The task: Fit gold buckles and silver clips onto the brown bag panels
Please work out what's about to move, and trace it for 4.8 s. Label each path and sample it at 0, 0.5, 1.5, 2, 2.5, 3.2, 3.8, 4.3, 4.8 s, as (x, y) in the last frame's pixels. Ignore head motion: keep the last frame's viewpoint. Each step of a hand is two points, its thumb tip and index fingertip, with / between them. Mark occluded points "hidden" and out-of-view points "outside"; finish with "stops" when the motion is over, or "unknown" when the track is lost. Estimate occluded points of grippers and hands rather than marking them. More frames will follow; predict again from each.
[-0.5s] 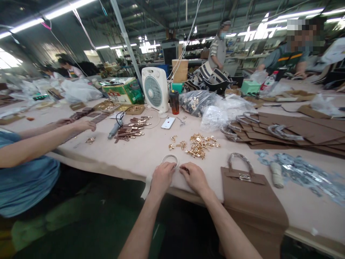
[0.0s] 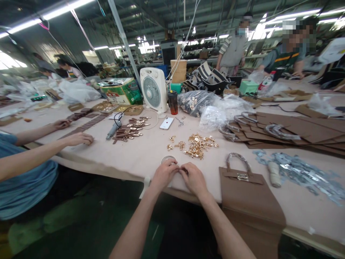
gold buckle: hidden hidden (214, 154) (259, 185) (258, 192) (259, 194) (258, 194) (252, 192) (251, 185)
left hand: (178, 169)/(181, 170) (175, 164)/(178, 165) (214, 158)/(216, 160) (250, 188)/(258, 191) (253, 194)/(259, 198) (251, 193)/(258, 199) (260, 199)/(257, 199) (257, 199)/(247, 192) (256, 194)/(248, 182)
right hand: (181, 171)/(180, 172) (181, 175)/(178, 176) (263, 187)/(261, 190) (268, 185)/(263, 182) (261, 187)/(256, 183) (262, 191)/(255, 184) (263, 195)/(253, 187) (256, 189)/(253, 187) (255, 182)/(248, 183)

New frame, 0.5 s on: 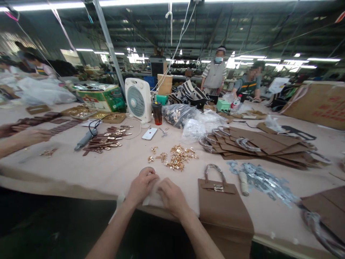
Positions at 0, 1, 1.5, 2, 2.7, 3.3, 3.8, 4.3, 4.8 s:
gold buckle: hidden (194, 167) (230, 196) (230, 203) (231, 206) (230, 205) (225, 204) (225, 197) (228, 200)
left hand: (155, 179)/(158, 179) (193, 170)/(195, 172) (224, 200)/(230, 203) (226, 205)/(231, 209) (225, 205)/(230, 211) (231, 210)/(230, 211) (229, 210)/(221, 204) (228, 206)/(222, 193) (230, 207)/(232, 197)
right hand: (159, 191)/(157, 193) (233, 197)/(232, 201) (237, 196)/(234, 193) (232, 198)/(228, 194) (232, 202)/(228, 195) (234, 206)/(226, 199) (228, 200)/(226, 199) (227, 193)/(222, 195) (228, 195)/(228, 193)

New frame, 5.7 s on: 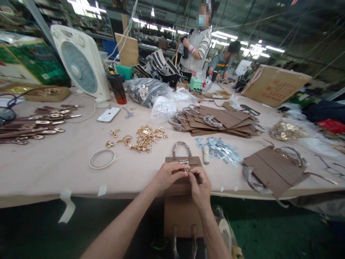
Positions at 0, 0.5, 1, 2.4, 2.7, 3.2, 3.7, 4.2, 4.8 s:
gold buckle: (187, 171) (188, 174) (189, 176) (196, 171) (193, 163) (187, 163) (184, 164) stops
left hand: (187, 174)/(189, 169) (187, 175)/(190, 174) (187, 177)/(192, 172) (189, 177)/(192, 172) (185, 178)/(192, 175) (186, 180)/(192, 175) (174, 165)/(175, 160) (173, 162)/(169, 155) (177, 162)/(175, 159)
right hand: (191, 173)/(190, 174) (191, 178)/(191, 178) (193, 175)/(191, 175) (197, 173)/(197, 168) (194, 165)/(195, 161) (188, 165)/(186, 162) (188, 166)/(184, 164) stops

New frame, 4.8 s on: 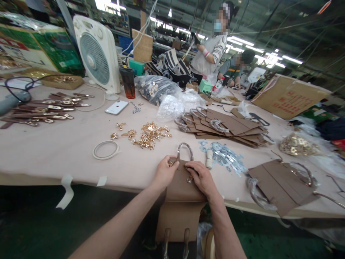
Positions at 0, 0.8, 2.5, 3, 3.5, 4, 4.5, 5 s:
brown bag panel with wrapped handles: (181, 201) (181, 200) hidden hidden (179, 190) (176, 197) (178, 198) (180, 198)
small gold clip: hidden hidden hidden (117, 135) (131, 115) (186, 142) (174, 162) (174, 160)
right hand: (189, 169)/(185, 166) (189, 168)/(185, 165) (130, 148)/(124, 135) (118, 135)/(119, 138) (130, 118)/(131, 113) (188, 146)/(187, 145) (176, 166)/(175, 163) (175, 163)/(176, 162)

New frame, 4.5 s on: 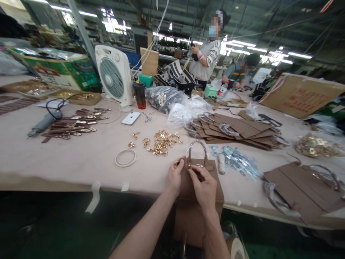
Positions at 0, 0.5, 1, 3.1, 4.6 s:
brown bag panel with wrapped handles: (197, 201) (199, 201) (203, 200) (202, 192) (199, 205)
small gold clip: hidden hidden hidden (133, 134) (204, 169)
left hand: (185, 160)/(186, 157) (186, 161)/(187, 158) (187, 162)/(187, 159) (187, 162)/(186, 163) (203, 162)/(205, 159)
right hand: (192, 170)/(191, 168) (191, 168)/(191, 167) (188, 167)/(188, 167) (138, 136)/(135, 135) (206, 171)/(205, 169)

